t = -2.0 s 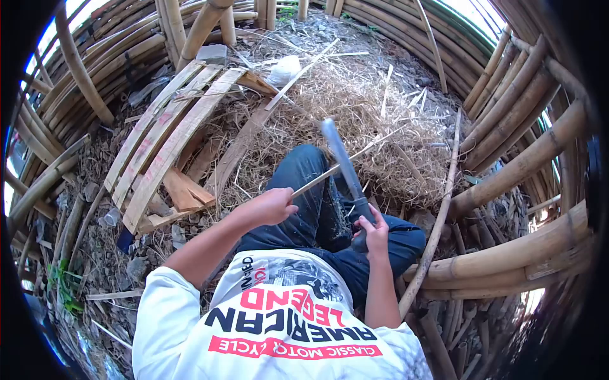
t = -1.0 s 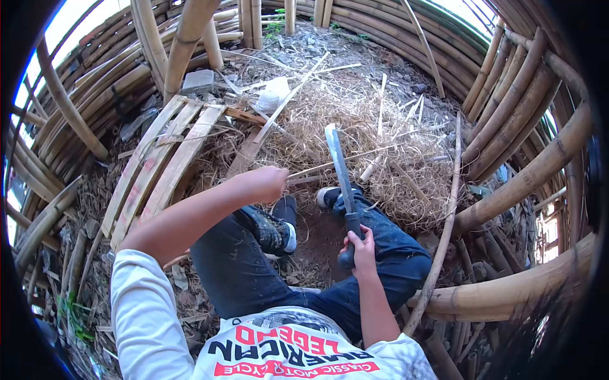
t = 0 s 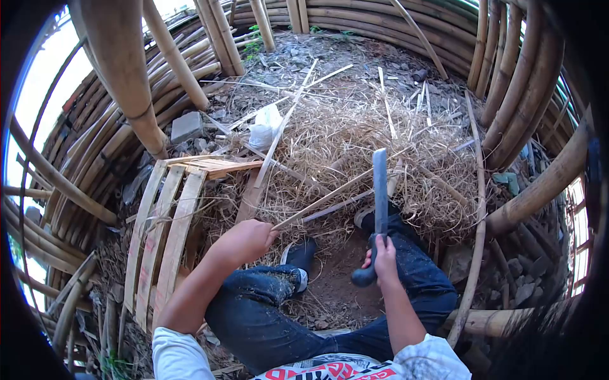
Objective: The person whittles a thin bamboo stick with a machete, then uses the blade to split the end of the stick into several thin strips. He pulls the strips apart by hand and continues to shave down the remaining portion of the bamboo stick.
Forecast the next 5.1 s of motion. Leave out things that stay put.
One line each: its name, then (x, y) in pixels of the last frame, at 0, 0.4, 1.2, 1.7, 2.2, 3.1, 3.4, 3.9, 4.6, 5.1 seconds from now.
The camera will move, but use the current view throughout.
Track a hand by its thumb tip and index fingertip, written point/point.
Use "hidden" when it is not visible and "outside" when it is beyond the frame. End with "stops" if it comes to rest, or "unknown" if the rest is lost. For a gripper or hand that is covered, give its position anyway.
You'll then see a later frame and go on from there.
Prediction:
machete with black handle: (381, 211) (387, 205) (363, 213) (343, 227) (357, 220) (332, 231) (332, 231) (328, 231) (314, 235) (312, 232)
right hand: (379, 232)/(374, 236) (387, 223)/(380, 227) (369, 235)/(362, 240) (352, 252)/(347, 257) (361, 243)/(353, 249) (346, 259)/(340, 264) (344, 262)/(341, 263) (343, 261)/(338, 263) (335, 262)/(330, 266) (331, 262)/(327, 265)

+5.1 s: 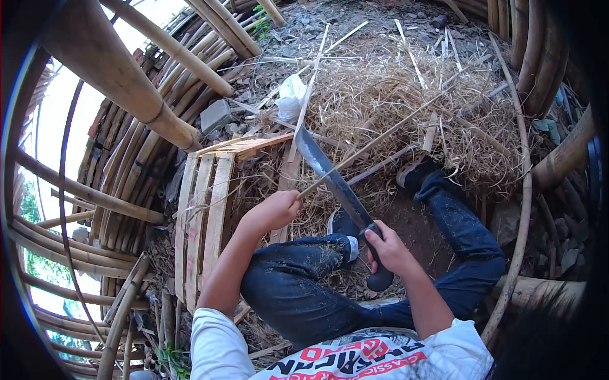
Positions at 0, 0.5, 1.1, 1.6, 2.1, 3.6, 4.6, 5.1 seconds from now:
machete with black handle: (344, 198) (338, 201) (334, 192) (325, 187) (317, 187) (318, 183) (404, 189) (407, 204)
thin bamboo stick: (369, 144) (363, 150) (357, 144) (352, 138) (347, 137) (347, 130) (371, 161) (371, 161)
left hand: (301, 199)/(297, 202) (287, 208)/(288, 204) (282, 193)/(281, 187) (281, 181)/(281, 174) (280, 176)/(279, 171) (266, 161)/(271, 166) (237, 250)/(231, 247) outside
right hand: (367, 228)/(364, 232) (363, 227)/(360, 233) (360, 220)/(355, 231) (358, 218)/(349, 230) (353, 212)/(342, 228) (343, 223)/(339, 228) (387, 231)/(400, 219) (392, 244)/(402, 233)

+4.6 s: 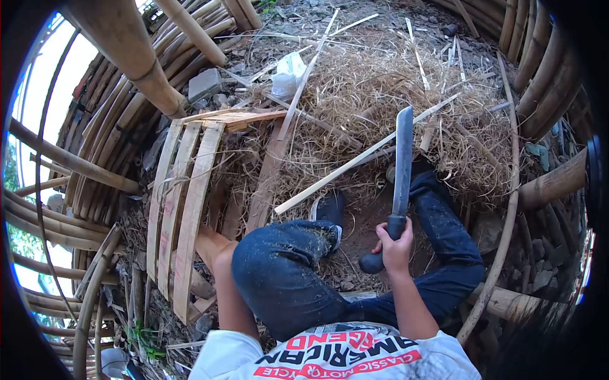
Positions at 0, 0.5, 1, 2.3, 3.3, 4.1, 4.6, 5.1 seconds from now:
machete with black handle: (402, 185) (401, 200) (401, 195) (409, 179) (430, 162) (431, 175) (426, 171) (420, 177)
thin bamboo stick: (369, 151) (369, 151) (369, 151) (388, 191) (394, 181) (399, 177) (398, 174) (394, 175)
left hand: (215, 229)/(208, 225) outside outside (335, 287)/(336, 273) (333, 294)/(334, 272) (334, 286)/(335, 269) (337, 287)/(333, 266) (337, 286)/(330, 266)
right hand: (379, 225)/(393, 214) (382, 239)/(393, 229) (383, 238)/(397, 224) (402, 239)/(411, 225) (440, 187)/(433, 195) (438, 199)/(431, 206) (436, 202)/(429, 209) (426, 208)/(421, 217)

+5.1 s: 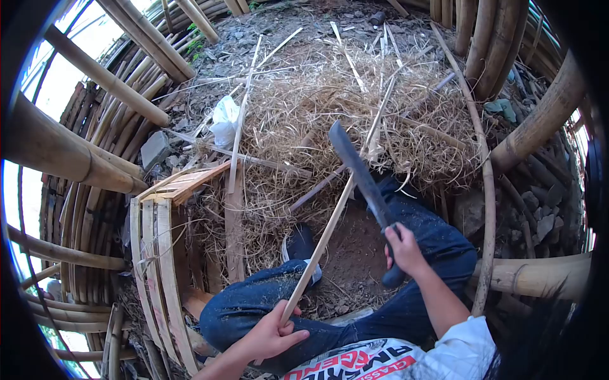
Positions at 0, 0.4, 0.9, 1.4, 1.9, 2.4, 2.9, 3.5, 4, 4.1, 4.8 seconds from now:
machete with black handle: (371, 195) (369, 196) (376, 217) (380, 241) (386, 257) (375, 220) (377, 210) (372, 217) (385, 210) (361, 232) (363, 243)
thin bamboo stick: (340, 206) (341, 209) (342, 223) (341, 254) (358, 264) (344, 237) (342, 239) (335, 242) (337, 237) (336, 236) (344, 226)
left hand: (309, 331)/(299, 313) (309, 334)/(298, 316) (310, 340)/(298, 321) (314, 344)/(304, 326) (317, 357)/(317, 329) (316, 352)/(313, 338) (300, 341)/(302, 338) (295, 337)/(295, 335) (293, 333)/(291, 330) (296, 328)/(294, 326) (300, 325)/(299, 325)
right hand: (386, 226)/(385, 235) (371, 242)/(379, 241) (384, 269)/(389, 261) (383, 291)/(389, 278) (381, 296)/(390, 289) (383, 258)/(391, 253) (396, 257)/(396, 247) (384, 261)/(384, 251) (394, 250)/(393, 239) (382, 273)/(383, 262) (378, 286)/(383, 277)

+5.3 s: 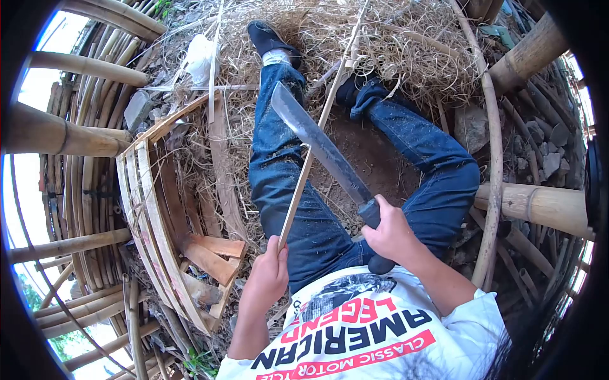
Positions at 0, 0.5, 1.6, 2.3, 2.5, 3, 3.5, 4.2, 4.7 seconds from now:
machete with black handle: (338, 169) (339, 181) (336, 148) (301, 199) (314, 166) (337, 145) (308, 181) (289, 188) (306, 175)
thin bamboo stick: (321, 125) (321, 130) (303, 131) (299, 130) (296, 135) (294, 141) (294, 141) (312, 126) (322, 131)
left hand: (285, 247)/(284, 244) (283, 247)/(283, 247) (262, 252)/(258, 257) (258, 242)/(253, 248) (253, 249)/(251, 250) (259, 245)/(255, 245) (259, 245)/(257, 244) (270, 250)/(264, 256) (284, 259)/(277, 269)
right hand: (368, 222)/(373, 205) (367, 239)/(375, 221) (370, 203)/(369, 189) (358, 231)/(352, 217) (361, 209)/(361, 197) (365, 204)/(365, 193) (346, 226)/(347, 213) (342, 217)/(342, 197) (347, 214)/(357, 206)

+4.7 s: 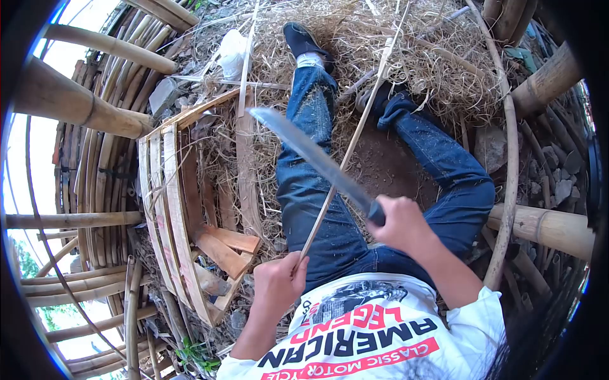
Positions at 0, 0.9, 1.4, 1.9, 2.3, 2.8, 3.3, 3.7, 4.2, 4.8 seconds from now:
machete with black handle: (335, 177) (320, 194) (341, 199) (412, 124) (333, 186) (327, 205) (312, 216) (323, 212) (375, 143) (346, 172)
thin bamboo stick: (356, 136) (365, 132) (369, 135) (365, 144) (370, 133) (369, 123) stops
left hand: (305, 256)/(297, 265) (320, 247)/(317, 266) (333, 256)/(318, 266) (318, 272)/(304, 285) (325, 266)/(308, 277) (320, 258)/(321, 259) (316, 255)/(308, 255) (321, 255)/(314, 256) (314, 257)/(306, 259) (326, 253)/(316, 252)
right hand: (371, 219)/(381, 212) (369, 225)/(379, 219) (396, 213)/(404, 207) (444, 156)/(451, 155) (392, 216)/(398, 209) (376, 225)/(383, 217) (366, 232)/(371, 226) (379, 226)/(386, 218) (422, 178)/(429, 174) (388, 216)/(393, 212)

